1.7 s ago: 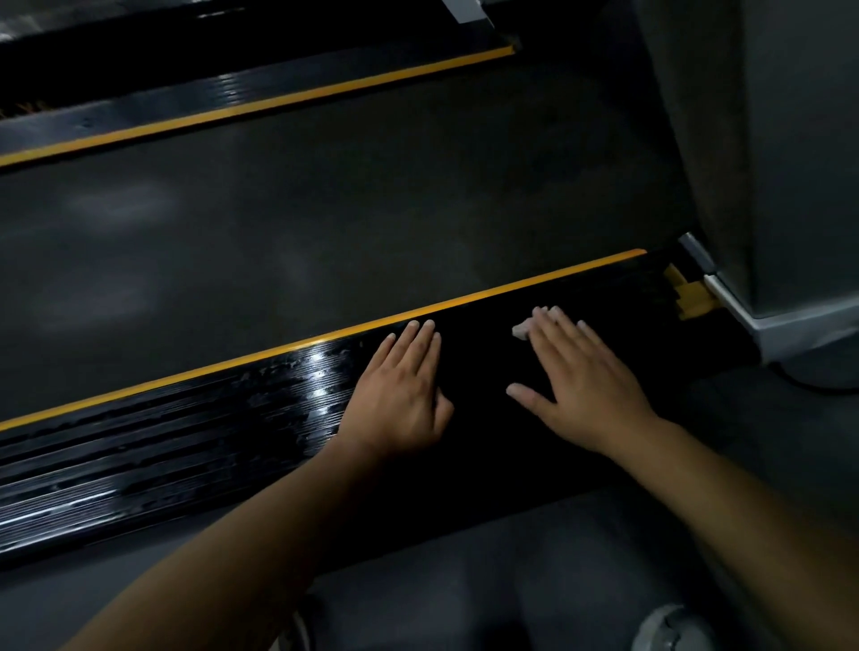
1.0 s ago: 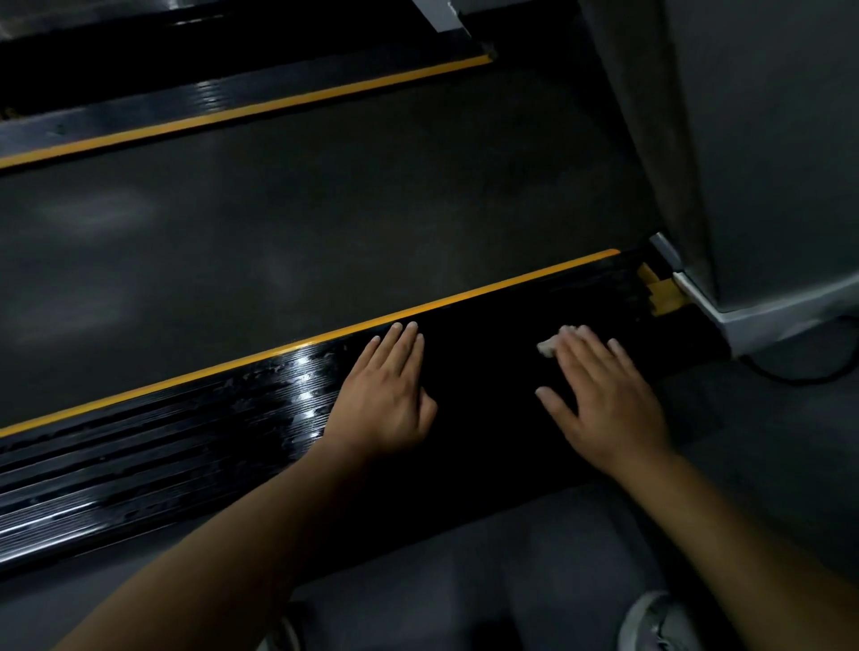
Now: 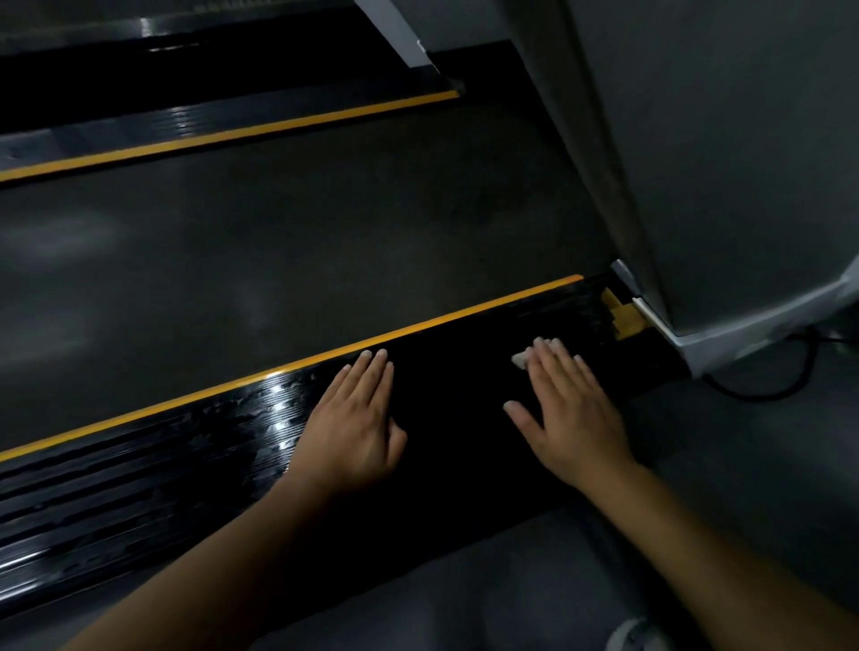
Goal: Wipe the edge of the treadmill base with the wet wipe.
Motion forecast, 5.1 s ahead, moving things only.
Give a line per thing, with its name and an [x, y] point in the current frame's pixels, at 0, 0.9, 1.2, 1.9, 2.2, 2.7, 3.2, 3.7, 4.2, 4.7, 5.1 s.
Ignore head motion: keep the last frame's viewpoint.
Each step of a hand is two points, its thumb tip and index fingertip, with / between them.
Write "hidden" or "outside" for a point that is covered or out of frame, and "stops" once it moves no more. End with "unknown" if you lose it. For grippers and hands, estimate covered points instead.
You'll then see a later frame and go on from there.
crumpled white wet wipe: [525, 357] [527, 309] [544, 319] [581, 352] [587, 368] [578, 361] [571, 306] [565, 313] [496, 339] [523, 343] [514, 366]
left hand: [398, 416]/[385, 364] [398, 417]/[385, 364] [397, 416]/[385, 364] [398, 416]/[386, 363] [398, 417]/[385, 366] [425, 428]/[406, 369] stops
right hand: [514, 396]/[531, 349] [521, 345]/[534, 302] [538, 358]/[553, 315] [564, 391]/[590, 350] [567, 411]/[595, 365] [598, 354]/[586, 344] [550, 327]/[578, 301] [545, 327]/[569, 292] [497, 387]/[505, 321] [509, 393]/[526, 335] [489, 420]/[523, 356]

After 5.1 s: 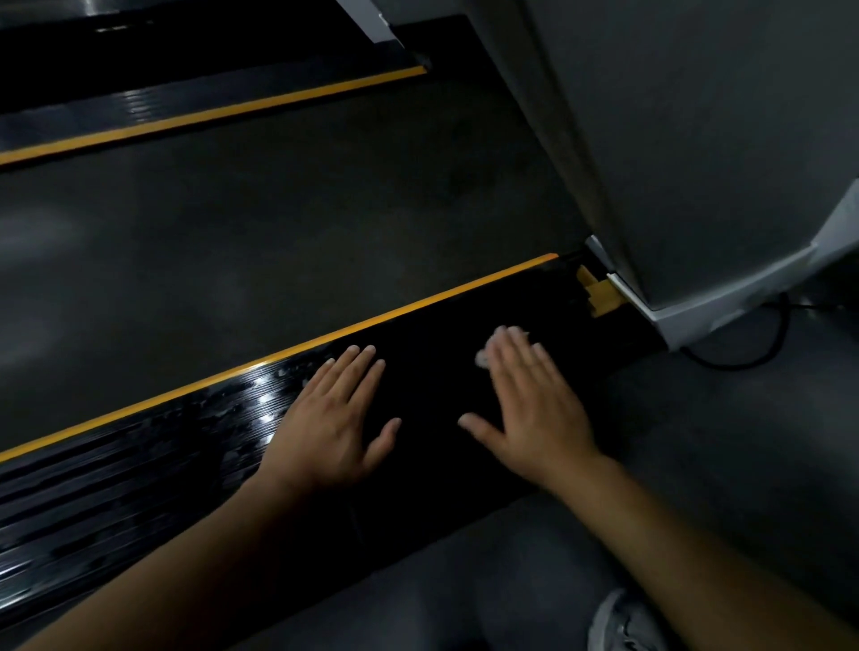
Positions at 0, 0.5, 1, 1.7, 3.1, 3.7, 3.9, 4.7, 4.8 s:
crumpled white wet wipe: [489, 352] [535, 348] [532, 351] [459, 357] [433, 310] [392, 328] [408, 316] [369, 369] [438, 350]
left hand: [395, 418]/[375, 362] [393, 419]/[373, 362] [393, 418]/[374, 361] [300, 419]/[289, 369] [304, 417]/[290, 364] [302, 414]/[292, 366] [299, 416]/[290, 367] stops
right hand: [464, 409]/[498, 341] [494, 404]/[532, 348] [507, 395]/[545, 343] [421, 418]/[460, 357] [421, 345]/[452, 296] [376, 363]/[416, 311] [356, 360]/[412, 310] [356, 418]/[402, 349] [405, 393]/[455, 337]

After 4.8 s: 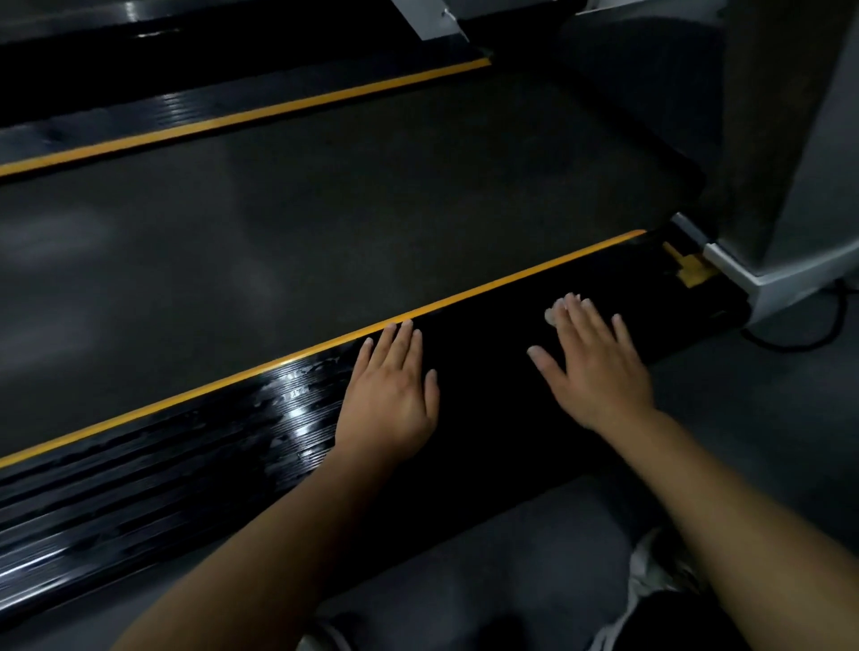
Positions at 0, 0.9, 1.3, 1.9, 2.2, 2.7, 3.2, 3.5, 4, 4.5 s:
crumpled white wet wipe: [556, 311] [499, 358] [448, 397] [478, 372] [405, 399] [391, 405] [396, 384] [433, 354] [365, 359] [354, 347]
left hand: [432, 368]/[415, 328] [396, 392]/[381, 347] [355, 402]/[336, 361] [355, 401]/[337, 359] [354, 402]/[336, 360] [355, 402]/[336, 360] [356, 402]/[338, 359] [352, 402]/[337, 360] [280, 451]/[267, 390] [281, 453]/[267, 395]
right hand: [535, 347]/[562, 303] [494, 403]/[521, 351] [447, 444]/[473, 380] [460, 420]/[489, 365] [388, 458]/[416, 388] [390, 454]/[417, 387] [385, 433]/[412, 370] [397, 407]/[438, 348] [341, 410]/[384, 340] [324, 400]/[361, 338]

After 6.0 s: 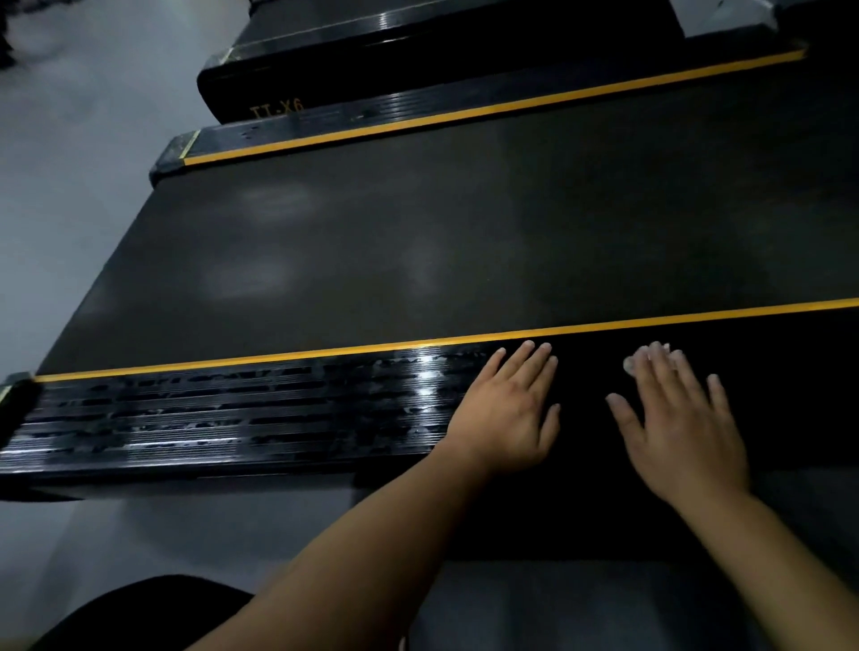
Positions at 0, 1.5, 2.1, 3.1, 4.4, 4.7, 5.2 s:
crumpled white wet wipe: [639, 360] [550, 418] [490, 426] [508, 385] [448, 354] [491, 355] [456, 363]
left hand: [555, 406]/[548, 355] [490, 399]/[480, 355] [441, 402]/[434, 358] [439, 404]/[433, 359] [435, 402]/[434, 358] [380, 402]/[375, 360] [368, 401]/[368, 360]
right hand: [619, 393]/[650, 355] [533, 469]/[567, 411] [498, 476]/[520, 415] [497, 431]/[531, 380] [428, 385]/[458, 338] [451, 390]/[495, 343] [416, 393]/[470, 352]

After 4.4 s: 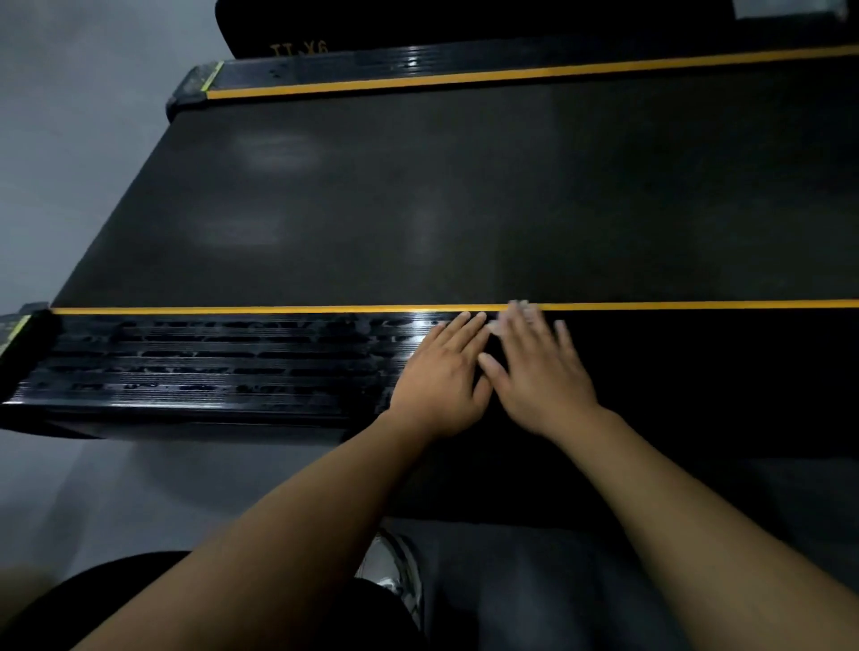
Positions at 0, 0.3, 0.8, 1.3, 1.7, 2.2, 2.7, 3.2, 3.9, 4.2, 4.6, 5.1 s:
crumpled white wet wipe: [505, 319] [549, 324] [513, 329] [493, 348] [506, 361] [505, 385] [485, 392] [420, 388] [358, 352] [437, 360] [447, 347] [401, 327]
left hand: [488, 366]/[485, 323] [430, 361]/[423, 320] [418, 360]/[417, 319] [416, 361]/[417, 322] [416, 362]/[416, 323] [414, 360]/[415, 325] [367, 363]/[369, 324] [343, 363]/[348, 324] [341, 359]/[348, 324] [341, 362]/[347, 322] [340, 361]/[348, 322] [265, 360]/[272, 321]
right hand: [487, 347]/[512, 304] [509, 354]/[549, 313] [473, 355]/[523, 320] [447, 387]/[489, 340] [466, 401]/[507, 359] [472, 429]/[518, 381] [438, 441]/[482, 386] [394, 446]/[431, 381] [336, 407]/[373, 356] [404, 401]/[451, 353] [406, 392]/[455, 342] [361, 354]/[422, 320]

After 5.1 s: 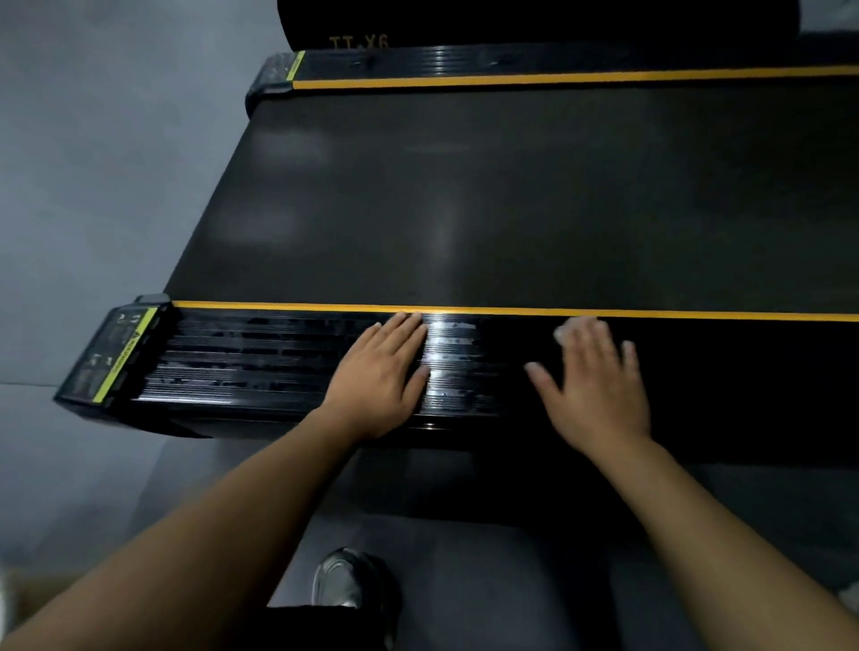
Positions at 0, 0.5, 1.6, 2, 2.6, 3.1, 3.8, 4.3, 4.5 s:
crumpled white wet wipe: [569, 332] [535, 332] [487, 372] [529, 389] [447, 396] [439, 383] [385, 355] [400, 341] [450, 339]
left hand: [426, 363]/[419, 322] [418, 359]/[417, 324] [418, 361]/[417, 325] [418, 361]/[417, 325] [353, 361]/[355, 324] [348, 362]/[350, 323] stops
right hand: [537, 359]/[578, 325] [499, 361]/[540, 324] [436, 421]/[480, 370] [483, 431]/[530, 384] [405, 453]/[443, 390] [404, 434]/[450, 378] [369, 403]/[408, 353] [374, 383]/[411, 331] [412, 369]/[460, 328]

